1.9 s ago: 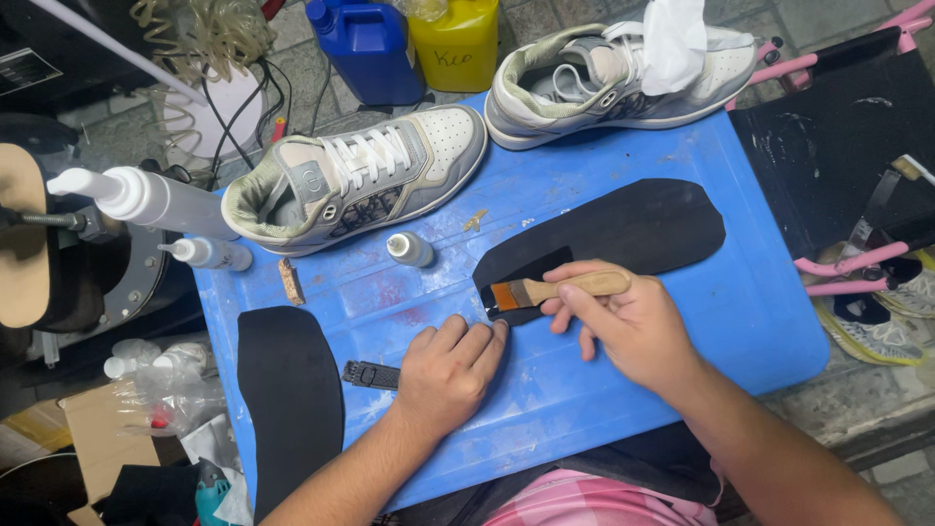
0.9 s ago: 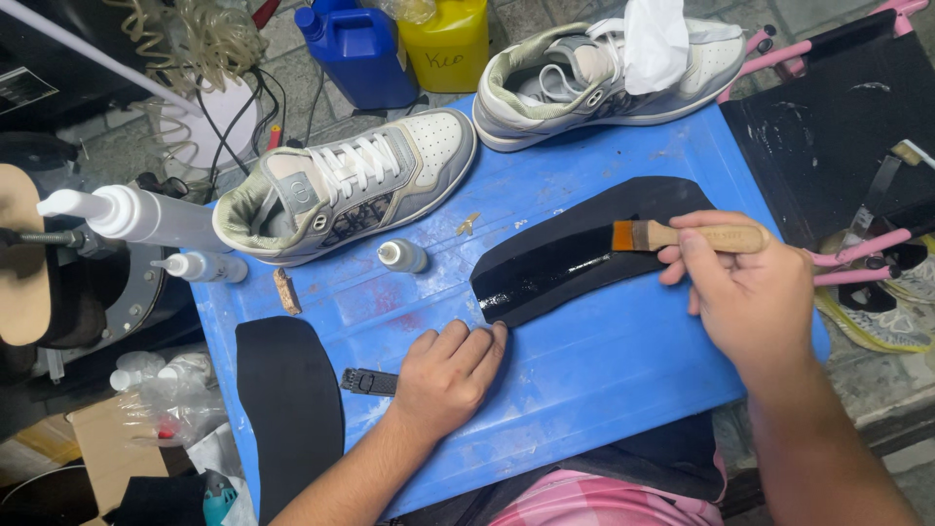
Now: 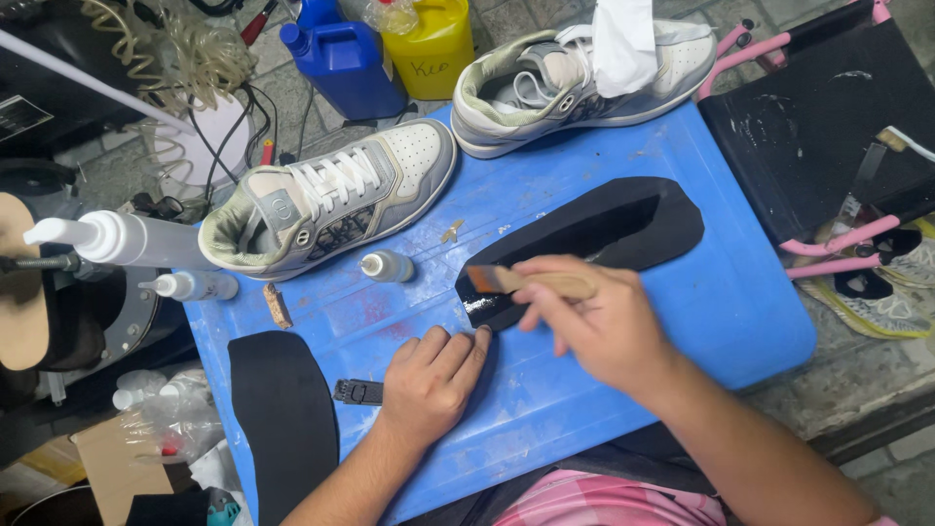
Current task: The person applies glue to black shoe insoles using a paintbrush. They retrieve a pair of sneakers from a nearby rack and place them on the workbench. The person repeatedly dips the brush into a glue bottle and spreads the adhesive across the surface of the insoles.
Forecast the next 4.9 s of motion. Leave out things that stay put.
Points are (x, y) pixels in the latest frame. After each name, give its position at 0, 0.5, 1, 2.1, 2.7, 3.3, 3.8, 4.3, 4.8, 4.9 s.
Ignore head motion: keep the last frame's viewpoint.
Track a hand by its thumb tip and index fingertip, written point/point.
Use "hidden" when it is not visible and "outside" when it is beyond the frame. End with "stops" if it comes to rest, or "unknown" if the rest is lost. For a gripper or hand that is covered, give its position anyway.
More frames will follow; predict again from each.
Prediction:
wooden-handled paintbrush with orange bristles: (532, 282) (603, 251) (741, 191) (600, 274) (749, 205) (707, 201) (600, 273) (576, 273) (551, 297) (548, 299)
left hand: (474, 357)/(483, 328) (476, 360)/(486, 328) (481, 348)/(478, 332) (484, 356)/(494, 329) (482, 354)/(489, 330) (485, 353)/(491, 330) (488, 352)/(495, 329) (451, 307)/(450, 248) (471, 266)/(471, 237) (474, 267)/(471, 236)
right hand: (546, 287)/(528, 276) (600, 259)/(583, 242) (735, 193)/(724, 175) (615, 277)/(600, 273) (752, 207)/(739, 195) (736, 191)/(718, 180) (618, 264)/(594, 258) (593, 253)/(569, 265) (563, 281)/(543, 289) (557, 287)/(537, 292)

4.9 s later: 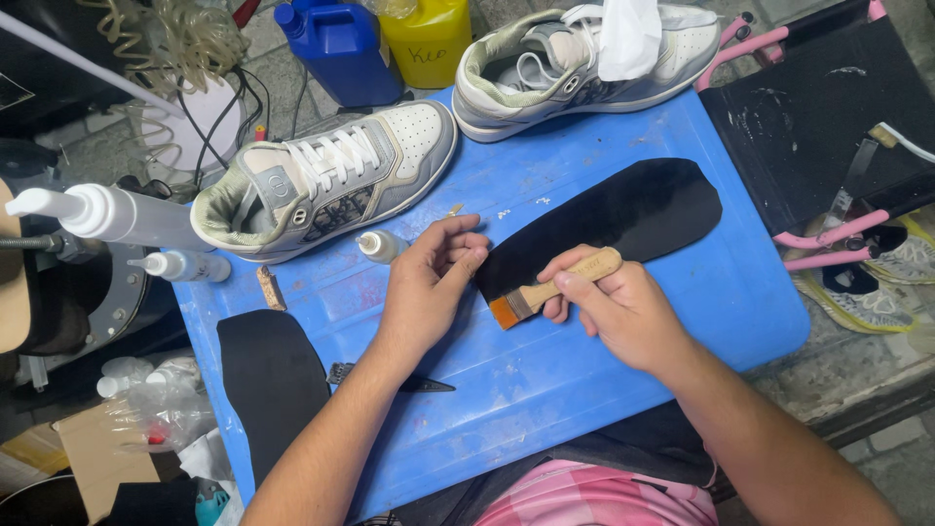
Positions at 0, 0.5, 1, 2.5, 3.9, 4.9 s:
wooden-handled paintbrush with orange bristles: (555, 286) (573, 286) (618, 267) (805, 183) (716, 230) (809, 168)
right hand: (565, 274)/(544, 280) (573, 281)/(556, 288) (617, 265)/(598, 265) (808, 178)/(787, 170) (715, 225)/(700, 224) (806, 153)/(788, 154)

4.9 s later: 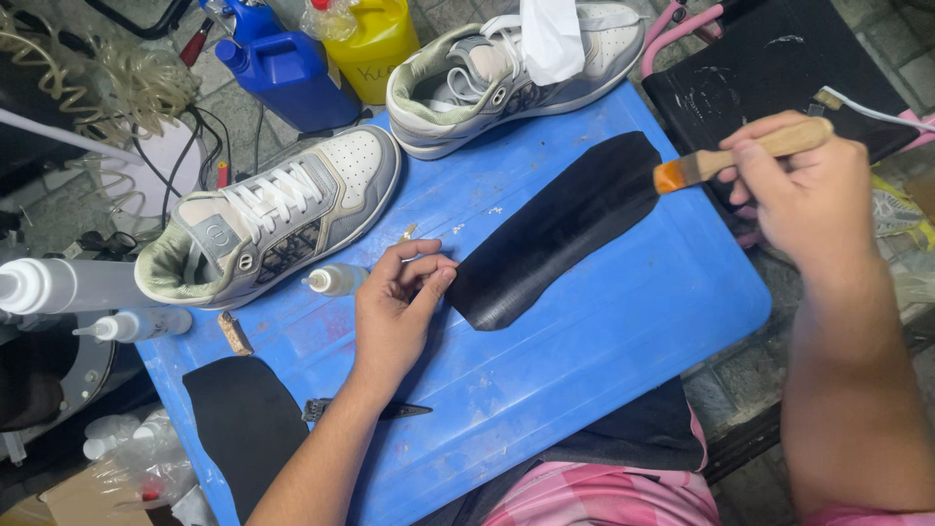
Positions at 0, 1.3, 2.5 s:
wooden-handled paintbrush with orange bristles: (741, 155) (547, 285) (578, 284)
small clear glue bottle: (337, 279) (329, 272) (460, 377)
left hand: (447, 273)/(437, 247) (352, 285)/(310, 271) (470, 401)/(459, 359)
right hand: (735, 141)/(720, 143) (574, 270)/(548, 271) (606, 266)/(583, 270)

